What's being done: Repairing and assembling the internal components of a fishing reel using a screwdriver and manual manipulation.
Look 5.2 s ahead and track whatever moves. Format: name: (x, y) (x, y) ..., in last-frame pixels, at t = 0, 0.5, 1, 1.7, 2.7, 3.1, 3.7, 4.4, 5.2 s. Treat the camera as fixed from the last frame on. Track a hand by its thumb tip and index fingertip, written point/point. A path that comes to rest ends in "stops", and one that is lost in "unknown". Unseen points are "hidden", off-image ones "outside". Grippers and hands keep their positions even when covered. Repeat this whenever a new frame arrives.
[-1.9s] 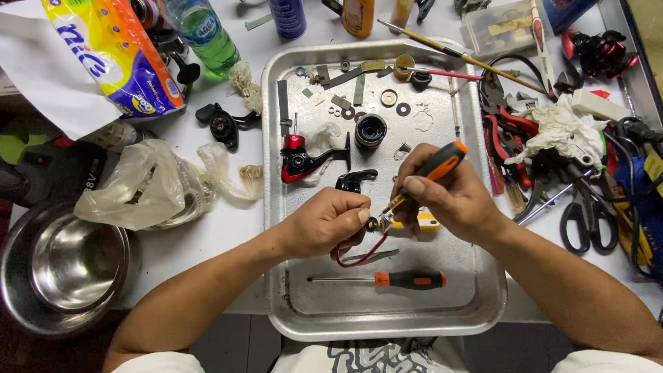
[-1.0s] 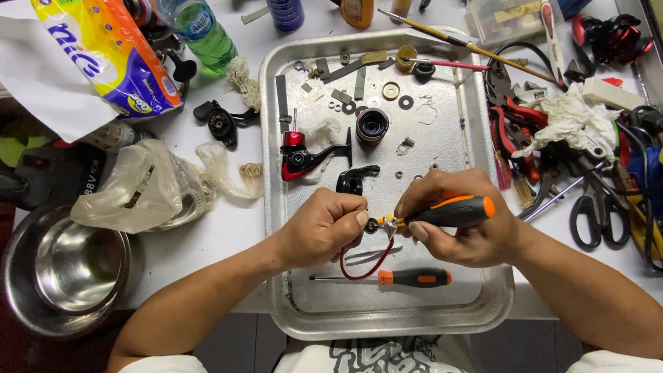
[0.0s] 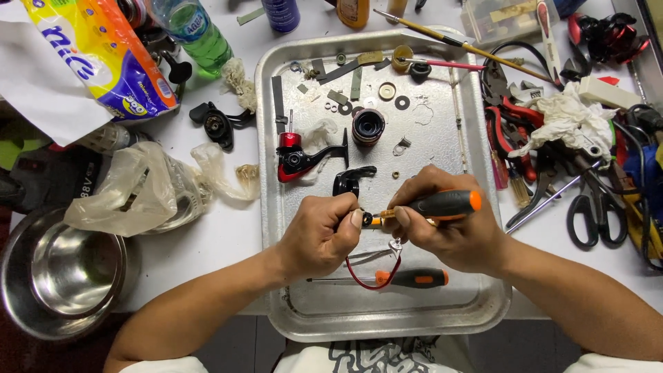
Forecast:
orange and black screwdriver with brass collar: (429, 206) (423, 231) (430, 199) (441, 213) (432, 217) (418, 251) (427, 194) (429, 194) (431, 233)
red bail wire with black arm: (368, 259) (369, 255) (354, 245) (357, 258) (364, 258) (366, 257) (363, 257) (365, 245) (374, 240)
left hand: (358, 210)/(355, 234) (354, 207)/(352, 227) (345, 201)/(352, 224) (349, 207)/(349, 228) (345, 210)/(350, 223) (347, 212)/(349, 224) (351, 215)/(353, 225) (353, 211)/(359, 218) (366, 212)/(365, 219)
right hand: (398, 214)/(393, 208) (388, 225)/(385, 213) (396, 205)/(387, 198) (403, 221)/(394, 207) (393, 217)/(385, 209) (383, 233)/(377, 220) (401, 191)/(386, 193) (407, 192)/(390, 192) (388, 226)/(390, 210)

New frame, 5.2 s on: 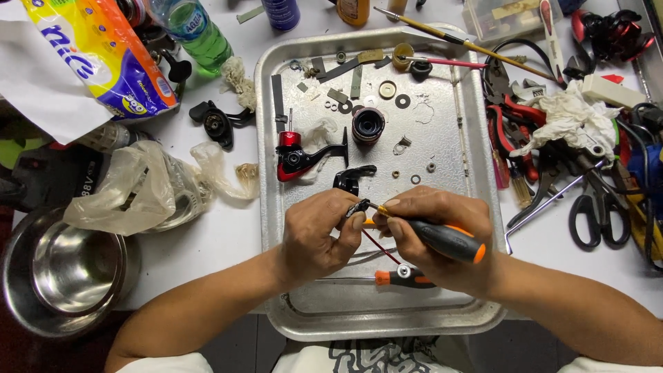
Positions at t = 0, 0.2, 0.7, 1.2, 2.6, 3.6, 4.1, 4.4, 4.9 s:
orange and black screwdriver with brass collar: (430, 234) (437, 209) (434, 197) (434, 195) (415, 191) (395, 215) (409, 191) (407, 193) (399, 206)
red bail wire with black arm: (373, 240) (376, 237) (386, 242) (375, 240) (338, 206) (359, 250) (382, 202) (373, 209) (357, 221)
left hand: (364, 212)/(364, 219) (361, 213)/(364, 221) (364, 213)/(367, 219) (361, 213)/(365, 218) (336, 181)/(337, 200) (369, 219)/(356, 253) (368, 229)/(377, 182) (368, 204)/(380, 181) (364, 199)/(366, 228)
right hand: (387, 226)/(389, 211) (400, 208)/(390, 201) (407, 198)/(393, 194) (407, 195)/(390, 193) (403, 204)/(388, 186) (372, 233)/(387, 244) (385, 209)/(375, 219) (382, 211)/(379, 219) (379, 217)/(379, 225)

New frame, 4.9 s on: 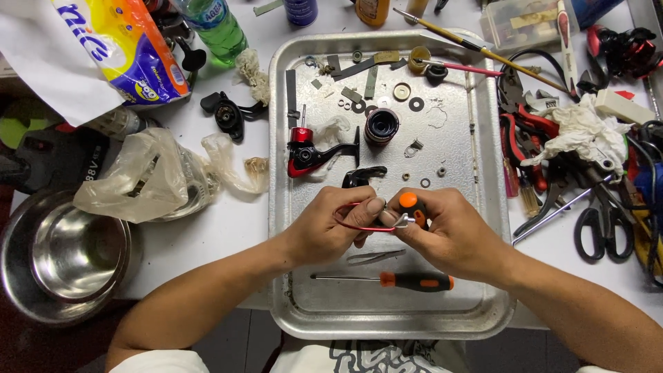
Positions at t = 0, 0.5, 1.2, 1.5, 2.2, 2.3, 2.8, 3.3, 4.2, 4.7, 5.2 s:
orange and black screwdriver with brass collar: (412, 208) (457, 202) (440, 212) (437, 202) (431, 191) (429, 189) (442, 218) (440, 231) (447, 233) (444, 240) (443, 227)
red bail wire with black arm: (369, 221) (374, 210) (375, 217) (373, 225) (378, 240) (376, 237) (375, 219) (374, 226) (363, 216) (367, 206) (356, 199)
left hand: (379, 199)/(378, 229) (377, 203)/(371, 235) (379, 200)/(372, 233) (379, 206)/(374, 234) (387, 213)/(381, 235) (385, 211)/(378, 235) (390, 213)/(370, 243) (389, 220)/(367, 249) (381, 219)/(368, 247) (384, 211)/(366, 243) (377, 203)/(361, 236)
right hand: (391, 218)/(391, 226) (430, 208)/(423, 201) (417, 215)/(417, 203) (410, 209)/(413, 204) (401, 194)/(408, 208) (403, 189)/(408, 206) (406, 221)/(410, 218) (408, 241)/(409, 235) (415, 244)/(409, 233) (410, 246)/(403, 238) (409, 236)/(400, 227)

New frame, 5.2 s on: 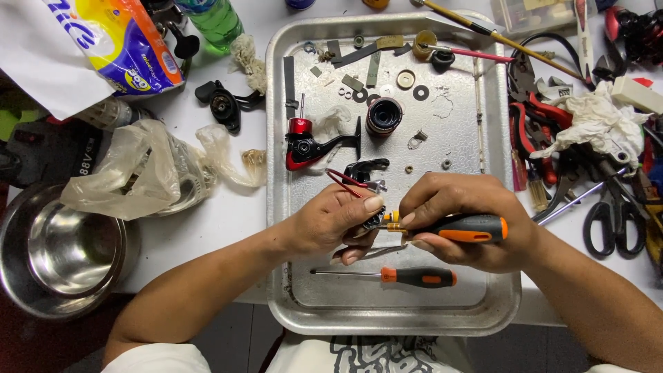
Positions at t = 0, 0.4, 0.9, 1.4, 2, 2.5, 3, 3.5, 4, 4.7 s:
orange and black screwdriver with brass collar: (449, 228) (445, 224) (451, 214) (439, 220) (428, 228) (409, 242) (422, 242) (438, 222) (436, 226) (458, 202)
red bail wire with black arm: (356, 196) (351, 187) (367, 178) (374, 194) (374, 188) (369, 174) (354, 169) (361, 197) (358, 187) (362, 202)
left hand: (379, 199)/(362, 234) (373, 187)/(360, 222) (379, 186)/(350, 215) (376, 193)/(373, 221) (373, 186)/(365, 217) (371, 176)/(359, 212) (369, 174)/(355, 210) (372, 186)/(362, 214) (370, 185)/(363, 213) (377, 195)/(364, 222)
right hand: (412, 237)/(403, 228) (413, 230)/(405, 218) (419, 218)/(417, 202) (407, 224)/(403, 211) (394, 224)/(397, 207) (382, 230)/(387, 214) (390, 231)/(396, 213) (403, 219)/(404, 204) (398, 226)/(399, 206) (426, 204)/(421, 194)

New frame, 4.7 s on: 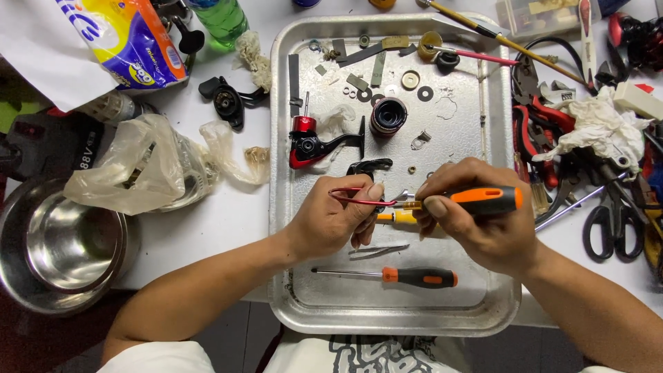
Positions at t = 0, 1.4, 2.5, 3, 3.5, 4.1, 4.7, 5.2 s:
orange and black screwdriver with brass collar: (462, 202) (441, 208) (436, 212) (430, 217) (422, 237) (416, 249) (445, 200) (457, 181)
red bail wire with black arm: (366, 201) (371, 189) (380, 203) (383, 199) (374, 187) (371, 181) (375, 200) (372, 218)
left hand: (382, 194)/(367, 221) (378, 185)/(371, 212) (378, 185)/(371, 212) (378, 183)/(367, 212) (375, 182)/(368, 211) (371, 178)/(367, 212) (374, 182)/(374, 210) (381, 192)/(376, 218)
right hand: (430, 204)/(425, 194) (406, 203)/(407, 196) (401, 209)/(405, 201) (390, 218)/(408, 206) (385, 236)/(396, 210) (381, 235)/(386, 220) (414, 194)/(412, 190) (427, 178)/(421, 189)

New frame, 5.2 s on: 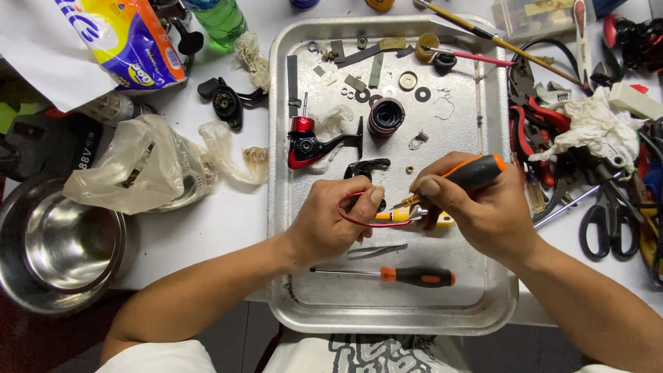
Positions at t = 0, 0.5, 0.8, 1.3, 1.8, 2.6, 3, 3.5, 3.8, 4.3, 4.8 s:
orange and black screwdriver with brass collar: (455, 181) (439, 229) (463, 214) (470, 226) (466, 248) (457, 242) (468, 236) (422, 209) (416, 212) (412, 211) (417, 203)
red bail wire with black arm: (371, 218) (360, 188) (355, 185) (370, 195) (376, 207) (377, 214) (377, 215) (375, 238) (375, 235) (381, 235) (384, 210)
left hand: (380, 192)/(375, 219) (375, 181)/(371, 219) (374, 180)/(368, 218) (389, 207)/(366, 244) (394, 222)/(368, 256) (394, 222)/(374, 256) (390, 222)/(367, 250) (381, 205)/(380, 226) (378, 194)/(379, 226) (381, 193)/(381, 225) (380, 192)/(368, 238)
right hand: (425, 178)/(419, 189) (402, 226)/(401, 206) (423, 219)/(420, 198) (442, 234)/(429, 213) (434, 256)/(421, 235) (423, 253)/(415, 231) (442, 247)/(422, 229) (386, 217)/(402, 220) (389, 225)/(392, 224) (390, 226)/(394, 222) (397, 221)/(395, 229)

